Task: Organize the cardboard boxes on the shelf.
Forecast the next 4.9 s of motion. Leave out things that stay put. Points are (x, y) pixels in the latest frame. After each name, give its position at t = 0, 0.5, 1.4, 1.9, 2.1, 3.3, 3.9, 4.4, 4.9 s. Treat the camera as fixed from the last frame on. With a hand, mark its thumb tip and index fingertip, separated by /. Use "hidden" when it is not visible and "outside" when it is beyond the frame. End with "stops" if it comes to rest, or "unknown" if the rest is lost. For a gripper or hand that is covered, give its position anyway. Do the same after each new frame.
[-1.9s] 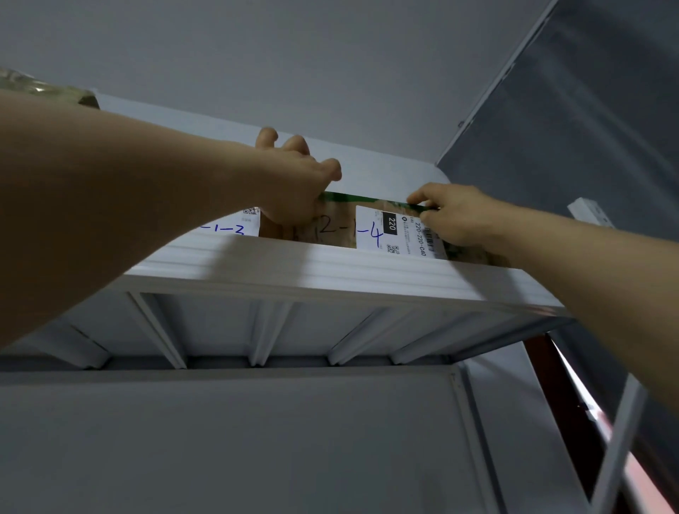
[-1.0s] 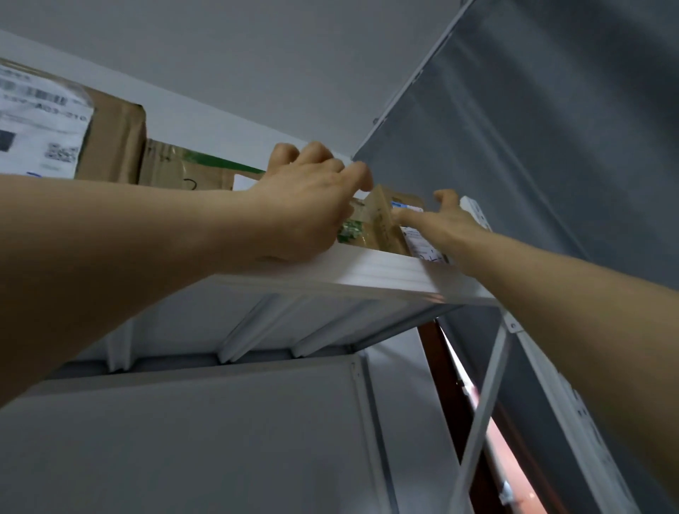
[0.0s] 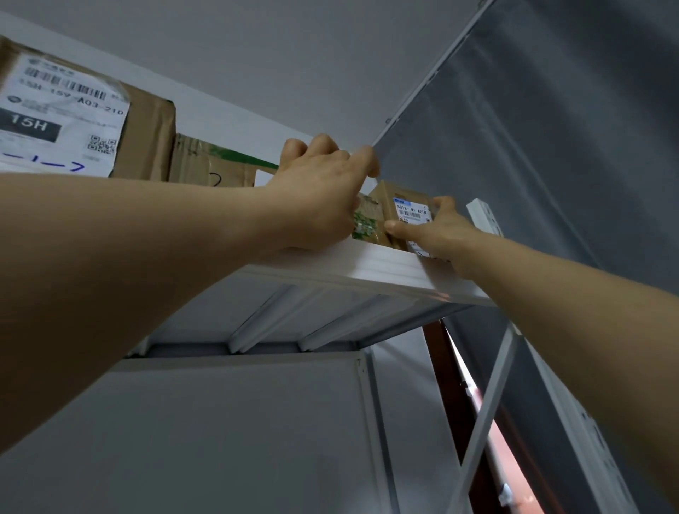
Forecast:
small cardboard box with blue-marked white label: (406, 218) (371, 205) outside hidden hidden hidden hidden hidden hidden
left hand: (351, 191)/(376, 159) (311, 176)/(337, 145) unknown
right hand: (386, 221)/(431, 203) (367, 162)/(395, 174) outside unknown

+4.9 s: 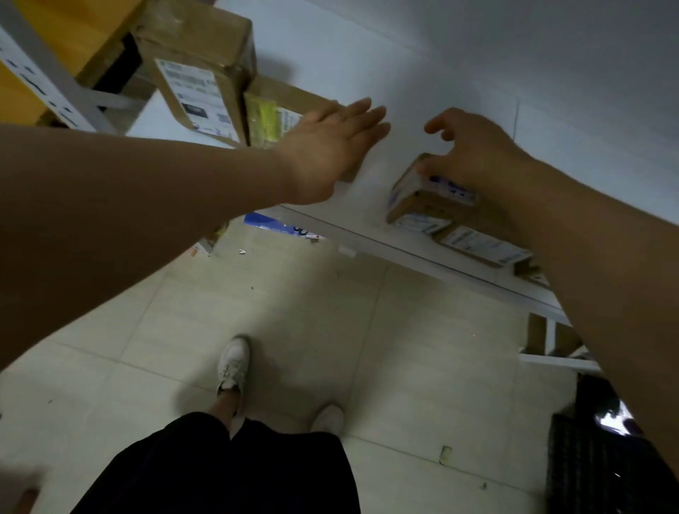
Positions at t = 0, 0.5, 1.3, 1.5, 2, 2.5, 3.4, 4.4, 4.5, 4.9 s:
small cardboard box with blue-and-white tape: (430, 197) (436, 199) (410, 158) (400, 157) (404, 134) stops
wide brown cardboard box with white label: (488, 235) (488, 235) (488, 235) (488, 235) (492, 227) (482, 219) (453, 190) (449, 154) stops
low brown cardboard box with white label: (534, 271) (534, 271) (534, 271) (534, 271) (534, 271) (534, 271) (534, 271) (538, 236) (523, 217) (498, 204)
left hand: (323, 169)/(382, 115) (418, 198)/(461, 140) (407, 169)/(425, 117) (397, 169)/(415, 113) (473, 224)/(507, 156) (471, 226)/(517, 171) (468, 215)/(494, 165) (550, 236)/(571, 219) (537, 219)/(557, 205) (511, 213)/(530, 200)
right hand: (415, 169)/(427, 127) (436, 224)/(469, 151) (418, 179)/(442, 113) (414, 180)/(433, 112) (490, 204)/(497, 158) (498, 243)/(515, 187) (490, 211)/(506, 171) (574, 253)/(592, 228) (564, 236)/(579, 212) (542, 219)/(559, 192)

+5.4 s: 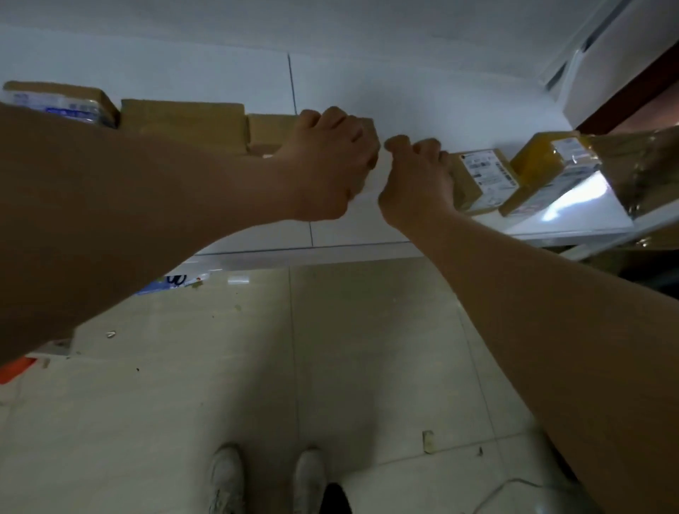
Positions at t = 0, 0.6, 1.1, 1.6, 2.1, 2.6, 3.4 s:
small cardboard box labeled 2-3-6: (480, 180) (442, 174) (404, 157) (424, 154) stops
small yellow-taped box: (550, 172) (550, 172) (550, 172) (550, 172) (526, 172) (469, 151) (461, 143)
left hand: (348, 186)/(368, 145) (395, 152)/(421, 132) (341, 152)/(362, 131) (398, 169)/(416, 138) (504, 172)/(536, 139) (436, 155)/(455, 123) (421, 162)/(428, 140)
right hand: (399, 182)/(394, 143) (440, 169)/(440, 157) (401, 162)/(385, 142) (485, 151)/(463, 129) (556, 159)/(568, 133) (488, 150)/(505, 122) (465, 128)/(486, 109)

